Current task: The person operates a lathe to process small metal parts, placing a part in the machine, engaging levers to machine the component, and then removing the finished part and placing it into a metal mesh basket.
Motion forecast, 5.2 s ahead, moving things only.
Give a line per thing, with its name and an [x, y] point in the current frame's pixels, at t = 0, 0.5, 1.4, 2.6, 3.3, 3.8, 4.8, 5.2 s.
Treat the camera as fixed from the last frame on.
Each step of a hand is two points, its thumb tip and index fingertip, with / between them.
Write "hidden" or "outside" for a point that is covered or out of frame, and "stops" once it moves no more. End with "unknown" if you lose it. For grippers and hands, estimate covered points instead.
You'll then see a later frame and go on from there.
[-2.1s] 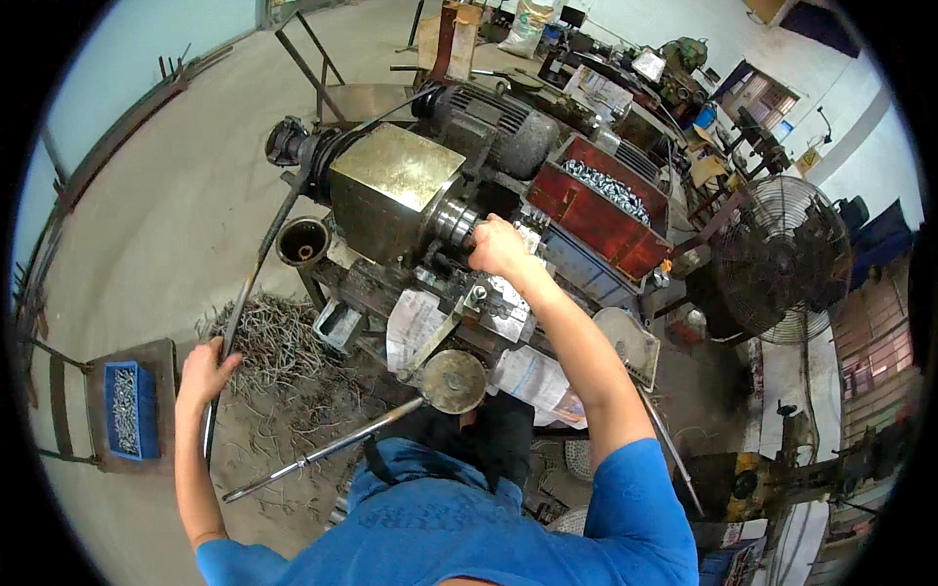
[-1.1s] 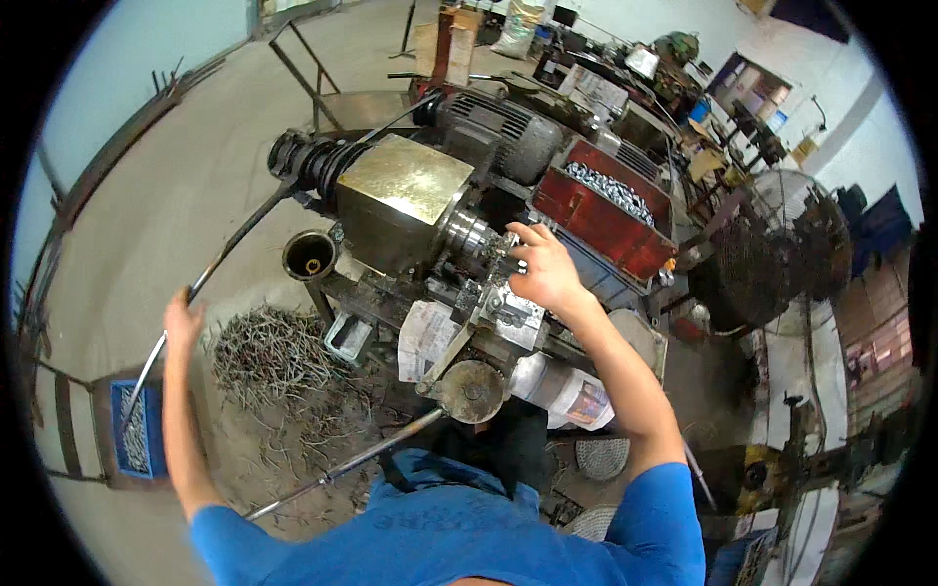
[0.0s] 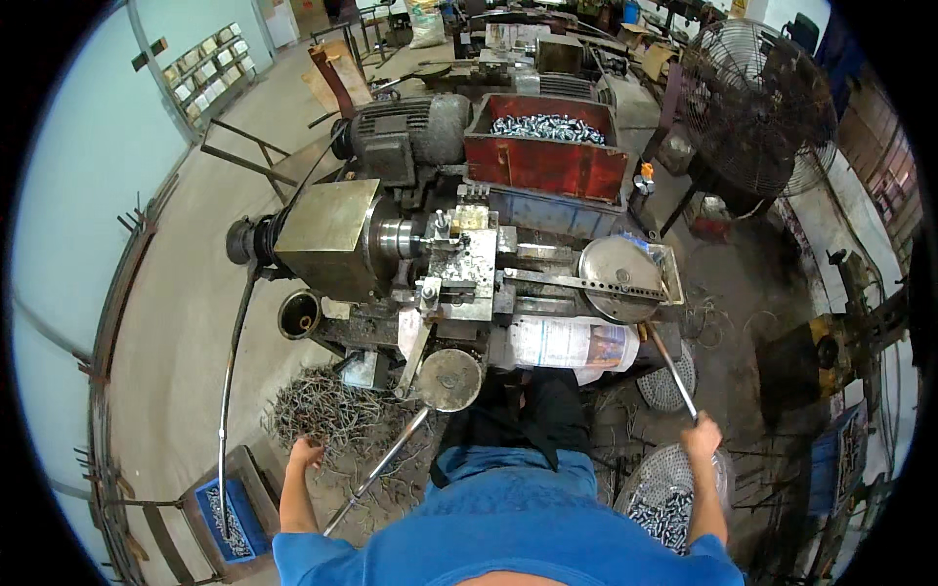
long bent steel clamping lever: [229, 374] [229, 374] [229, 374] [263, 385] [262, 382] [260, 351] [273, 382] [296, 425]
steel feed lever with large disc: [680, 384] [641, 405] [733, 359] stops
left hand: [322, 447]/[320, 448] [327, 424]/[327, 419] [364, 368]/[349, 376] [282, 408]/[267, 413] [280, 402]/[277, 405] [262, 377]/[267, 377] [271, 364]/[269, 367] [373, 336]/[368, 319]
right hand: [688, 428]/[698, 420] [633, 460]/[644, 450] [652, 422]/[657, 406] [430, 263]/[431, 253] [516, 319]/[495, 285] [704, 452]/[708, 444] [646, 487]/[654, 487] [575, 401]/[579, 380]

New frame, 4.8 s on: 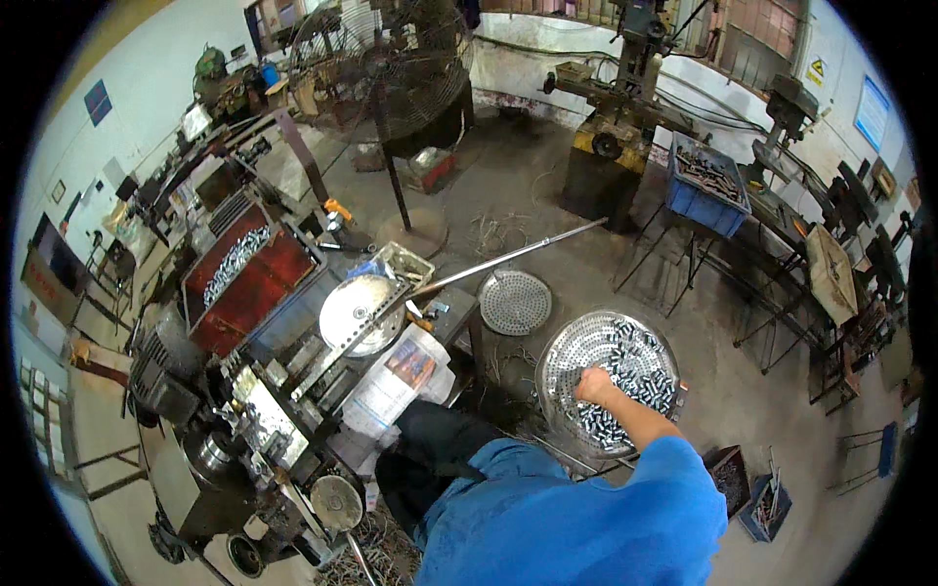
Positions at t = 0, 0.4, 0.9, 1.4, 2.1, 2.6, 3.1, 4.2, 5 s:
steel feed lever with large disc: [516, 253] [516, 253] [516, 253] [516, 253] [516, 253] [516, 253] [516, 253] [515, 289] [490, 338]
steel cross-slide lever with small disc: [362, 564] [362, 564] [362, 564] [362, 564] [362, 564] [362, 564] [362, 564] outside outside
small metal part: hidden hidden [305, 479] [304, 487] [236, 422] [234, 426] [232, 430] [232, 438] [232, 438]
left hand: outside [264, 531]/[255, 523] [305, 486]/[311, 486] [292, 499]/[303, 501] outside outside outside outside outside
right hand: [578, 391]/[585, 383] [418, 430]/[405, 415] [347, 502]/[337, 497] [332, 502]/[308, 504] [251, 435]/[247, 429] [248, 438]/[243, 432] [253, 450]/[240, 447] [534, 297]/[534, 286] [534, 359]/[532, 341]

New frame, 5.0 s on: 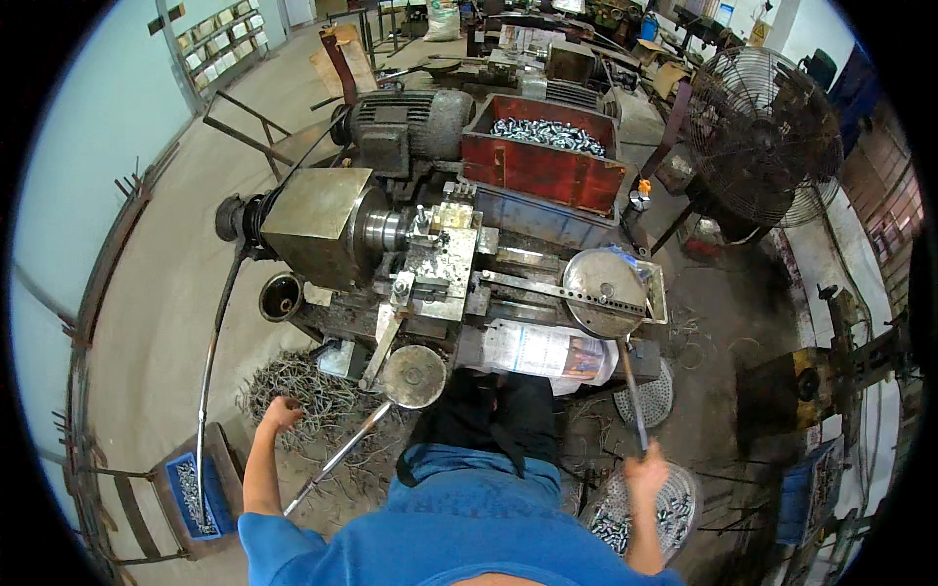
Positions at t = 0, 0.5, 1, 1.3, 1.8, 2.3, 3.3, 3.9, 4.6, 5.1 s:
long bent steel clamping lever: [211, 352] [211, 352] [211, 352] [211, 352] [239, 367] [235, 358] [247, 361] [248, 315] stops
steel feed lever with large disc: [638, 410] [709, 385] stops
left hand: [300, 410]/[298, 409] [323, 355]/[310, 349] [333, 365]/[321, 359] [274, 339]/[270, 335] [255, 385]/[240, 387] [251, 377]/[247, 383] [238, 361]/[242, 359] [239, 367]/[234, 362] [426, 328]/[451, 339] [427, 356]/[413, 373]
right hand: [636, 457]/[651, 446] [631, 409]/[646, 383] [614, 374]/[616, 353] [476, 264]/[469, 240] [414, 252]/[415, 245] [458, 230]/[438, 183] [636, 522]/[638, 519] [631, 512]/[634, 512] [459, 400]/[459, 388] [442, 399]/[439, 387]

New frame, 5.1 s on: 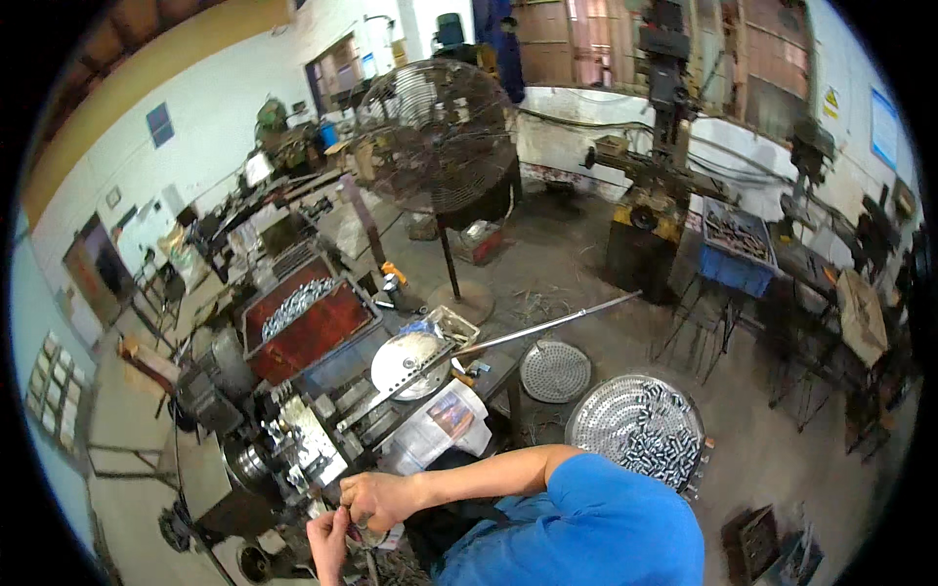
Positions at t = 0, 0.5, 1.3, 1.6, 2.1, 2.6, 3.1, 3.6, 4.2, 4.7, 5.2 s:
long bent steel clamping lever: [220, 568] [220, 568] outside outside outside outside outside outside outside outside outside
steel feed lever with large disc: [554, 322] [554, 322] [554, 322] [554, 322] [554, 322] [550, 325] [526, 397] [513, 413] [545, 329] stops
steel cross-slide lever with small disc: [372, 571] [372, 571] [372, 571] [372, 571] [372, 571] [372, 571] outside outside outside stops
small metal part: [343, 507] [300, 477] [281, 454] [275, 447] [267, 452] [267, 452] [267, 452] [267, 452] [267, 452] [267, 452] hidden
left hand: [343, 509]/[352, 527] outside outside outside outside outside outside outside [333, 575]/[327, 585] [336, 581]/[329, 585] outside
right hand: [379, 524]/[370, 520] [330, 479]/[311, 479] [296, 453]/[289, 453] [299, 453]/[289, 451] [362, 429]/[339, 422] [547, 337]/[540, 318] [573, 424]/[578, 412] [558, 446]/[565, 433] [528, 395]/[518, 375] [360, 415]/[341, 404] [290, 465]/[287, 460]

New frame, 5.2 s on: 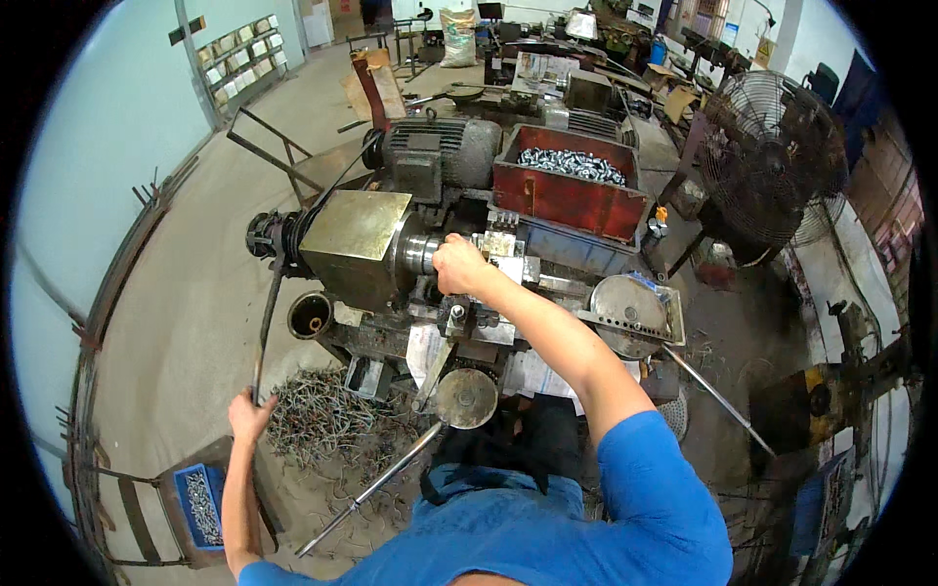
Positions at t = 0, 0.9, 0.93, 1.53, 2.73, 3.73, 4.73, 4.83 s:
long bent steel clamping lever: [258, 378] [245, 379] [246, 372] [248, 370] [264, 398] [264, 425] [235, 383] [235, 383]
left hand: [271, 403]/[250, 400] [265, 385]/[267, 387] [263, 386]/[266, 389] [264, 382]/[266, 385] [487, 373]/[482, 385] [293, 434]/[282, 432] [349, 386]/[338, 382] [369, 390]/[359, 383]
right hand: [446, 282]/[446, 275] [670, 414]/[677, 394] [686, 426]/[693, 409] [636, 549]/[638, 543] [496, 408]/[485, 388] [466, 260]/[457, 252] [579, 328]/[565, 305] [616, 351]/[606, 329]

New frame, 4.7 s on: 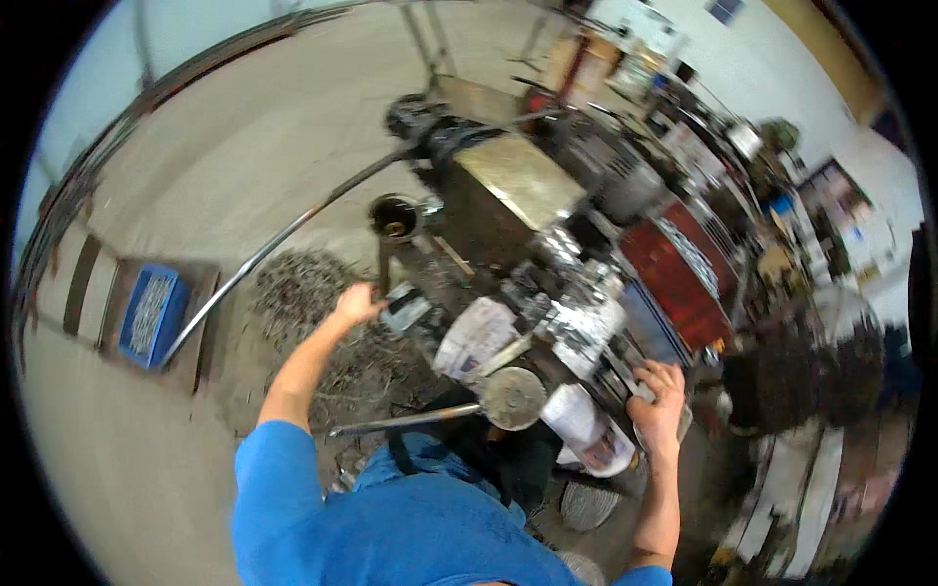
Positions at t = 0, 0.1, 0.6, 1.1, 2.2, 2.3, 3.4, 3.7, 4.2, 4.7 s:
long bent steel clamping lever: [267, 249] [267, 249] [267, 249] [267, 249] [267, 249] [267, 249] [329, 254] [337, 243] [334, 236] [329, 243]
steel feed lever with large disc: [678, 524] [678, 524] [660, 520] [606, 502] [677, 522] stops
steel cross-slide lever with small disc: [403, 422] [403, 422] [403, 422] [363, 409] [392, 423] stops
left hand: [384, 304]/[374, 291] [397, 318]/[391, 305] [360, 302]/[359, 291] [322, 327]/[320, 325] [389, 311]/[379, 296] [391, 304]/[379, 290] [320, 274]/[311, 274] [322, 259]/[321, 257] [317, 236]/[322, 236] [315, 239]/[318, 241]
right hand: [639, 399]/[641, 374] [646, 434]/[650, 411] [651, 535]/[663, 531] [563, 542]/[570, 547] [644, 454]/[657, 439] [635, 387]/[646, 365] [636, 302]/[650, 258] [645, 448]/[657, 426] outside outside

